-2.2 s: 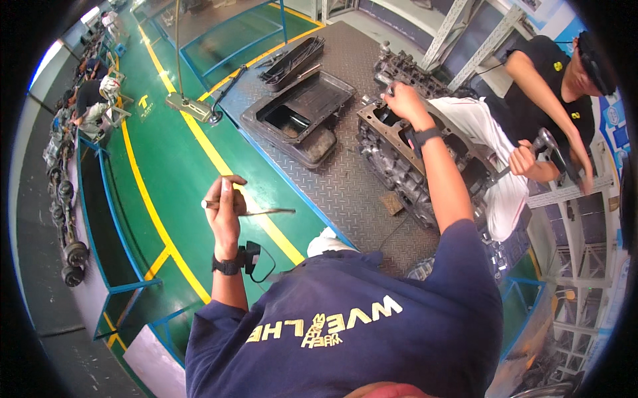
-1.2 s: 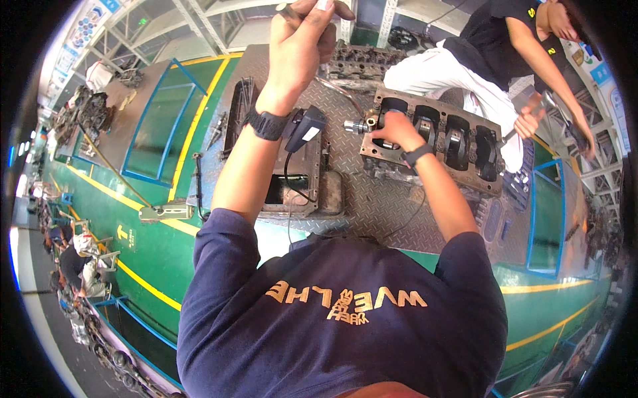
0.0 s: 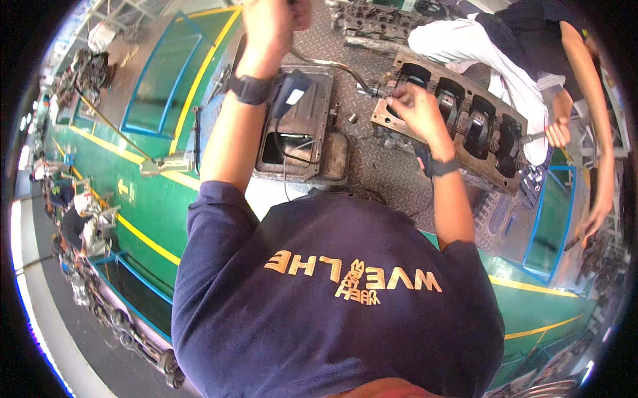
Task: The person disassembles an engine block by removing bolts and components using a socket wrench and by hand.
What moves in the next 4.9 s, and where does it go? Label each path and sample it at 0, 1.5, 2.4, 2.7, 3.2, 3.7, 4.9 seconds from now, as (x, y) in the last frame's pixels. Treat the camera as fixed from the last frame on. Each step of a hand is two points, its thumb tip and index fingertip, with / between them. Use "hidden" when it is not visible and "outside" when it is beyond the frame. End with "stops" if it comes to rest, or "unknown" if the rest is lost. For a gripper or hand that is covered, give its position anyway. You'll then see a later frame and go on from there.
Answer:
bent steel speed-brace wrench: (327, 64) (228, 115) (224, 108) (235, 116) (239, 125) (232, 121) (270, 85)
small chrome socket: (391, 99) (336, 125) (352, 142) (349, 141) (353, 140) (343, 147) (349, 148)
left hand: outside (140, 107)/(152, 107) (118, 115)/(128, 124) (127, 111)/(138, 122) (130, 115)/(142, 124) (124, 134)/(141, 142) (153, 75)/(178, 88)
right hand: (390, 104)/(395, 98) (343, 114)/(328, 115) (354, 127)/(345, 129) (352, 127)/(341, 126) (363, 129)/(354, 126) (349, 135)/(342, 139) (353, 133)/(342, 140)

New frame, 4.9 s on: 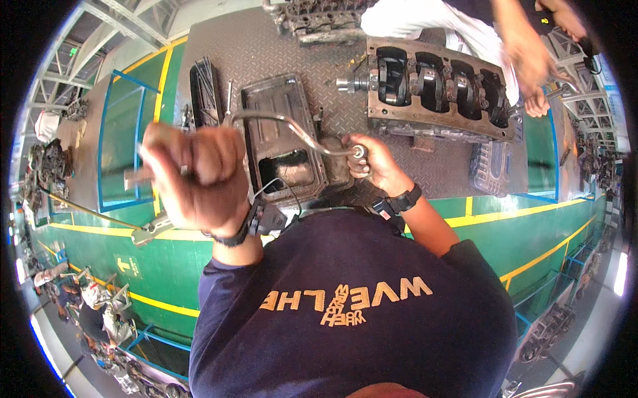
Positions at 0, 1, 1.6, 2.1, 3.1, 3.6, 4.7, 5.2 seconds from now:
bent steel speed-brace wrench: (271, 116) (386, 37) (417, 25) (385, 36) (372, 31) (374, 23) (387, 29) (372, 62)
small chrome socket: (359, 152) (423, 86) (422, 86) hidden hidden hidden hidden (424, 74)
left hand: (132, 157)/(177, 162) outside outside outside outside outside outside outside
right hand: (358, 136)/(348, 146) (457, 143)/(446, 146) (427, 44)/(420, 13) (347, 63)/(333, 48) (339, 68)/(332, 63) (331, 65)/(320, 59) (387, 39)/(374, 51) (364, 67)/(372, 71)

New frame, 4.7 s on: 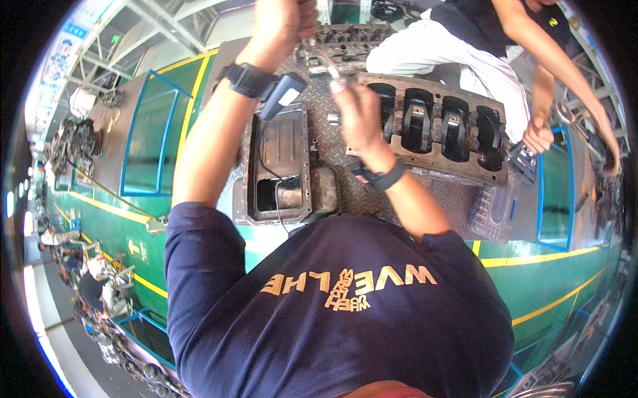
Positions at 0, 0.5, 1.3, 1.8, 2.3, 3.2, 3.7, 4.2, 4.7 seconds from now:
bent steel speed-brace wrench: (334, 75) (298, 114) (273, 166) (345, 80) (340, 36) (317, 56) (272, 60) (262, 89) (257, 96)
small chrome socket: hidden (375, 116) (344, 150) (313, 140) (307, 106) (302, 106) (309, 106) (321, 108) (296, 118)
left hand: outside/(291, 2) (157, 32)/(173, 79) (144, 140)/(173, 166) (176, 161)/(196, 134) (177, 150)/(196, 136) (180, 172)/(196, 162) (187, 176)/(201, 168) (192, 184)/(206, 175) (204, 180)/(217, 173)
right hand: (335, 84)/(332, 94) (286, 121)/(305, 121) (272, 174)/(299, 174) (362, 83)/(361, 108) (346, 26)/(355, 64) (305, 38)/(332, 58) (260, 54)/(282, 61) (248, 89)/(271, 88) (224, 91)/(247, 96)

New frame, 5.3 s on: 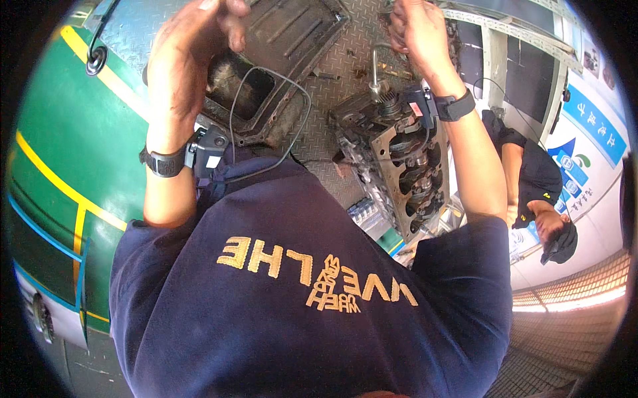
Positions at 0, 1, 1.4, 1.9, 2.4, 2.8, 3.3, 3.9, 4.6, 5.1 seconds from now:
bent steel speed-brace wrench: (397, 25) (507, 178) (498, 220) (499, 194) (499, 183) (529, 217) (518, 173) (518, 157) (524, 134) (488, 144)
small chrome socket: (376, 93) (433, 140) hidden hidden hidden hidden (467, 176) (463, 165) hidden hidden
left hand: (209, 10)/(239, 15) (404, 65)/(392, 80) (553, 272)/(572, 234) (573, 183)/(564, 183) (561, 206)/(553, 212) (593, 235)/(586, 235) (575, 179)/(566, 182) (567, 153)/(563, 153) (563, 182)/(555, 182) (559, 153)/(551, 146)
right hand: outside/(396, 32) (524, 191)/(495, 191) (498, 199)/(473, 198) (491, 184)/(474, 195) (444, 138)/(457, 124) (520, 197)/(499, 182) (519, 160)/(500, 163) (520, 151)/(500, 151) (523, 94)/(520, 85) (485, 124)/(480, 114)

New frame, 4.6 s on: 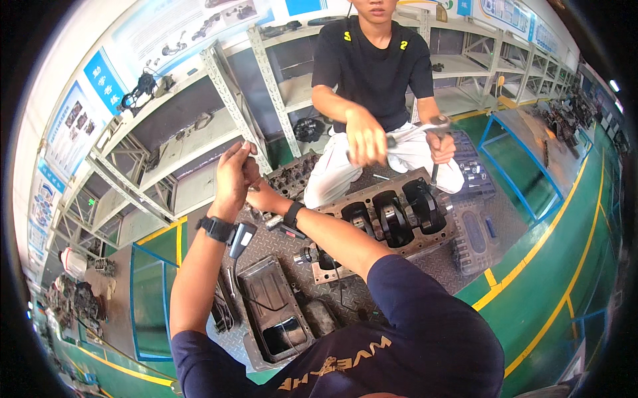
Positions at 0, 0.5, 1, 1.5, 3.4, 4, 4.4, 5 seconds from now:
bent steel speed-brace wrench: (254, 189) (288, 202) (284, 180) (292, 159) (290, 181) (300, 195) (290, 200) (331, 179)
small chrome socket: hidden hidden hidden (303, 217) hidden hidden hidden (325, 237)
left hand: (250, 137)/(256, 147) (245, 143)/(252, 147) (258, 138)/(268, 142) (241, 132)/(251, 136) (262, 130)/(271, 143) (262, 125)/(268, 133) (263, 134)/(269, 151) (293, 124)/(303, 155)
right hand: (240, 187)/(239, 186) (280, 202)/(281, 201) (251, 178)/(254, 180) (287, 161)/(291, 162) (264, 159)/(270, 164) (277, 215)/(276, 217) (285, 207)/(293, 215) (338, 167)/(338, 179)

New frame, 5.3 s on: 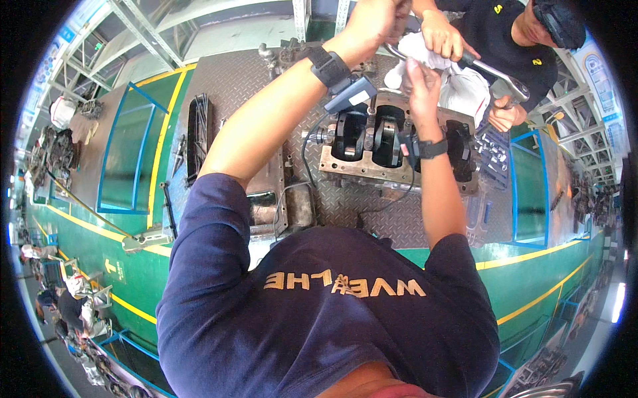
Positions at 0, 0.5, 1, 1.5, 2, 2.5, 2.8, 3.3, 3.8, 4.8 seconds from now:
bent steel speed-brace wrench: (407, 60) (394, 50) (382, 62) (384, 72) (388, 75) (372, 71) (361, 69) (343, 53) (324, 65) (399, 92)
small chrome socket: (371, 115) (367, 110) hidden hidden hidden hidden hidden hidden (393, 126) (395, 148)
left hand: outside/(393, 12) outside/(394, 3) outside/(416, 13) (439, 1)/(426, 20) (440, 7)/(428, 25) (438, 10)/(429, 30) outside/(391, 11) outside/(372, 1) outside/(333, 1) (384, 0)/(359, 35)
right hand: (406, 63)/(399, 73) (388, 61)/(382, 59) (366, 74)/(363, 66) (353, 81)/(352, 71) (352, 79)/(353, 61) (356, 55)/(358, 42) (336, 79)/(335, 72) (310, 72)/(313, 75) (296, 76)/(302, 86) (390, 96)/(379, 89)

